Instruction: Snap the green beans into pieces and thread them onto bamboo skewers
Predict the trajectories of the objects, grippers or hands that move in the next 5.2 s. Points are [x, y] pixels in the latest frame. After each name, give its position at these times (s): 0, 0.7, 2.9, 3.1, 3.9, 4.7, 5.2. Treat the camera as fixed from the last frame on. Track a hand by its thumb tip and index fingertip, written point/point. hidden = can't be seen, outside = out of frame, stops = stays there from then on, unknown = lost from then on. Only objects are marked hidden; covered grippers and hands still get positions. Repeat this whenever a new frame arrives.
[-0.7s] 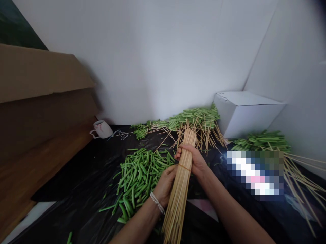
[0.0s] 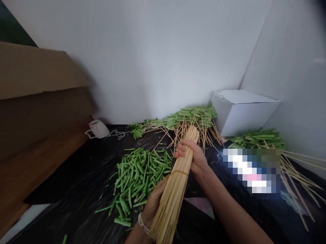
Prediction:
bundle of bamboo skewers: [176, 184] [203, 165] [165, 193] [165, 193] [208, 172] [208, 164] [205, 165]
rubber band: [179, 173] hidden [131, 180] stops
smartphone with lit screen: [248, 171] [248, 171] hidden [258, 168] [263, 174] stops
right hand: [181, 141]/[184, 146] [212, 133]/[218, 136] unknown

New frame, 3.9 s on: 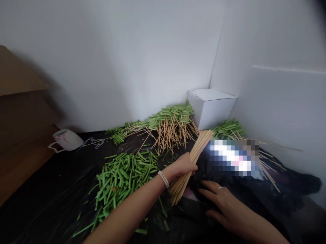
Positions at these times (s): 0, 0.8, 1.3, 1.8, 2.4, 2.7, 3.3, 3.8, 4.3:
bundle of bamboo skewers: [190, 165] [189, 157] [187, 159] stops
single bamboo skewer: hidden hidden hidden hidden hidden hidden hidden [167, 168] [164, 174]
left hand: [195, 171]/[194, 163] [195, 170]/[188, 152] unknown
right hand: [212, 212]/[198, 192] [212, 208]/[198, 191] [205, 188]/[198, 180] [171, 163]/[170, 166] [170, 167]/[170, 170] [167, 165]/[163, 166] [162, 169]/[154, 166] [146, 172]/[139, 167] [148, 174]/[139, 170]

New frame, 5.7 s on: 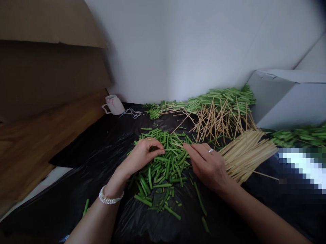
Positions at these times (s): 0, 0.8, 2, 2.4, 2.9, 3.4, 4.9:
single bamboo skewer: [219, 163] [214, 159] [223, 163] [223, 166] [214, 160] [212, 164] [214, 158]
green bean piece: [165, 148] [168, 143] [170, 140] [172, 143] [166, 137] [179, 148] [184, 145]
left hand: [166, 152]/[165, 154] [171, 147]/[171, 145] [169, 145]/[168, 142] [172, 148]/[171, 145] [166, 142]/[164, 139] [180, 153]/[178, 152] [163, 143]/[162, 143]
right hand: [193, 153]/[184, 145] [193, 154]/[183, 144] [193, 154]/[184, 145] [191, 156]/[183, 148] [192, 153]/[186, 147] [190, 158]/[183, 152] [195, 151]/[188, 147]

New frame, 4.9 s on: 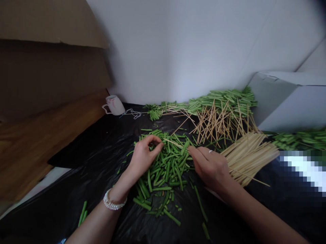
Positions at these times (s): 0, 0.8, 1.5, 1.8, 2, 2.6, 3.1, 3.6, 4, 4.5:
single bamboo skewer: [215, 161] [216, 162] [216, 164] [217, 166] [216, 166] [214, 169] [212, 171] [216, 164] stops
green bean piece: [185, 147] [185, 148] [185, 148] [185, 149] [185, 149] [182, 152] [181, 154] [185, 148] stops
green bean piece: [160, 144] [161, 138] [162, 139] [163, 139] [164, 140] [172, 148] [179, 154] [183, 147] stops
left hand: [163, 144]/[162, 144] [162, 140]/[163, 137] [162, 141]/[162, 138] [163, 142]/[162, 140] [164, 143]/[164, 141] [174, 151]/[172, 150] [178, 156]/[176, 154] [161, 142]/[159, 144] [165, 156]/[158, 153] [169, 153]/[170, 153]
right hand: [195, 154]/[188, 149] [195, 154]/[188, 149] [194, 155]/[188, 150] [195, 156]/[187, 153] [194, 156]/[186, 154] [192, 159]/[185, 155] [190, 161]/[184, 158] [195, 155]/[188, 152] stops

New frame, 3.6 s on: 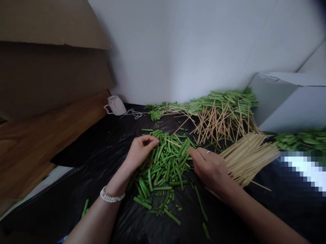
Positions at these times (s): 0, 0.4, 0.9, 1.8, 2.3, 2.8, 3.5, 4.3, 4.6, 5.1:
green bean piece: hidden hidden hidden [161, 139] [163, 141] [162, 140] [164, 140] [165, 141] [166, 141] [167, 142]
left hand: [161, 141]/[159, 144] [166, 155]/[159, 153] [169, 153]/[170, 153] [162, 139]/[163, 139] [164, 141]/[164, 140] [163, 140]/[163, 139] [165, 142]/[163, 141] [166, 144]/[165, 143] [168, 145]/[166, 144] [169, 146]/[168, 145]

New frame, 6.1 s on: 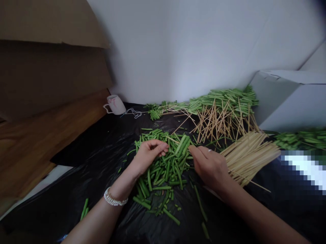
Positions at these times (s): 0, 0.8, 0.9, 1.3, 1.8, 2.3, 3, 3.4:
green bean piece: [186, 146] [186, 146] [186, 146] [185, 147] [184, 148] [184, 149] [183, 151] [182, 151]
green bean piece: [184, 144] [183, 145] [183, 144] [183, 146] [182, 147] [182, 148] [181, 150] [180, 151]
green bean piece: [181, 144] [180, 144] [180, 144] [179, 146] [178, 146] [178, 147] [177, 150] [176, 150]
left hand: [170, 145]/[169, 149] [165, 150]/[162, 150] [163, 144]/[161, 144] [161, 140]/[161, 139] [161, 141]/[161, 139] [162, 142]/[160, 139] [166, 145]/[163, 142] [166, 146]/[163, 145]

